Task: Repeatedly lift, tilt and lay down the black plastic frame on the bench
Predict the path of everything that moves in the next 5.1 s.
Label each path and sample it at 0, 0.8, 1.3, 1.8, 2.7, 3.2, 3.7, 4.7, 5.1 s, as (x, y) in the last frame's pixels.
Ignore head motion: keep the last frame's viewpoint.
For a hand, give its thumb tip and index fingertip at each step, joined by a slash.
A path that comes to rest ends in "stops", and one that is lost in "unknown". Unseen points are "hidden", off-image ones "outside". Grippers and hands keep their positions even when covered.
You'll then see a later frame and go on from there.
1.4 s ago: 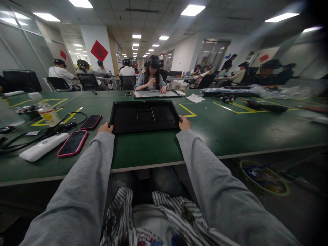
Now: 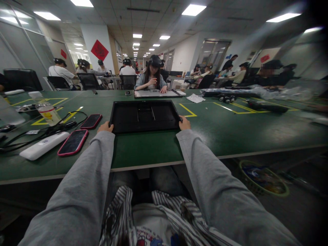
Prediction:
black plastic monitor frame: (146, 115) (145, 116) (145, 116) (145, 115) (145, 116) (145, 116) (145, 116) (145, 116) (145, 104)
left hand: (113, 125)/(109, 122) (113, 125)/(109, 122) (113, 125)/(109, 122) (113, 125)/(109, 122) (113, 125)/(109, 122) (113, 125)/(109, 122) (113, 125)/(109, 122) (112, 125)/(110, 122) (110, 118)/(107, 112)
right hand: (180, 122)/(180, 116) (180, 122)/(180, 116) (180, 122)/(180, 116) (180, 122)/(179, 116) (180, 122)/(180, 116) (180, 122)/(180, 116) (180, 122)/(179, 116) (181, 122)/(180, 115) (184, 115)/(186, 107)

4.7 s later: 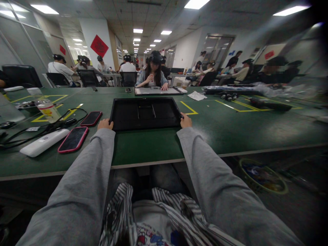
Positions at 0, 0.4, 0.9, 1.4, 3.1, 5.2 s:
black plastic monitor frame: (146, 113) (146, 101) (147, 89) (146, 107) (158, 110) (145, 90)
black monitor back cover: (146, 113) (146, 113) (146, 113) (146, 113) (158, 112) (145, 115)
left hand: (113, 122)/(110, 120) (111, 115)/(108, 109) (107, 113)/(102, 106) (113, 118)/(111, 114) unknown
right hand: (182, 119)/(181, 113) (186, 112)/(187, 104) (192, 109)/(197, 98) (185, 116)/(184, 108) (186, 117)/(189, 111) unknown

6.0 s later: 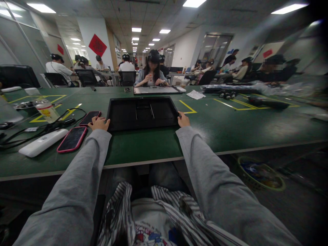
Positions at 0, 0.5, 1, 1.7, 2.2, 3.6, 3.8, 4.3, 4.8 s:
black plastic monitor frame: (143, 113) (143, 113) (143, 114) (144, 113) (144, 89) (144, 113) (144, 114) (149, 112) (166, 107)
black monitor back cover: (143, 114) (143, 114) (143, 114) (143, 114) (143, 114) (143, 114) (143, 114) (149, 113) (166, 109)
left hand: (110, 119)/(109, 120) (109, 121)/(106, 120) (110, 123)/(108, 124) (110, 122)/(108, 122) (105, 113)/(100, 107) (111, 122)/(108, 121) (111, 122)/(109, 121) (116, 119)/(116, 119) (152, 117)/(149, 117)

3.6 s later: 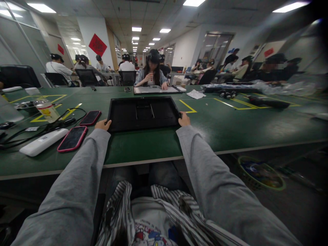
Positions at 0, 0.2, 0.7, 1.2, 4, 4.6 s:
black plastic monitor frame: (144, 113) (143, 113) (148, 112) (166, 107) (143, 101) (144, 113)
black monitor back cover: (144, 113) (144, 113) (148, 112) (166, 108) (144, 114) (144, 114)
left hand: (111, 121)/(108, 120) (111, 121)/(109, 120) (116, 118)/(116, 118) (152, 116)/(149, 117) (106, 114)/(103, 110) (110, 121)/(107, 118)
right hand: (180, 119)/(180, 112) (179, 116)/(180, 112) (184, 114)/(184, 110) (178, 117)/(177, 115) (182, 111)/(184, 102) (179, 117)/(179, 111)

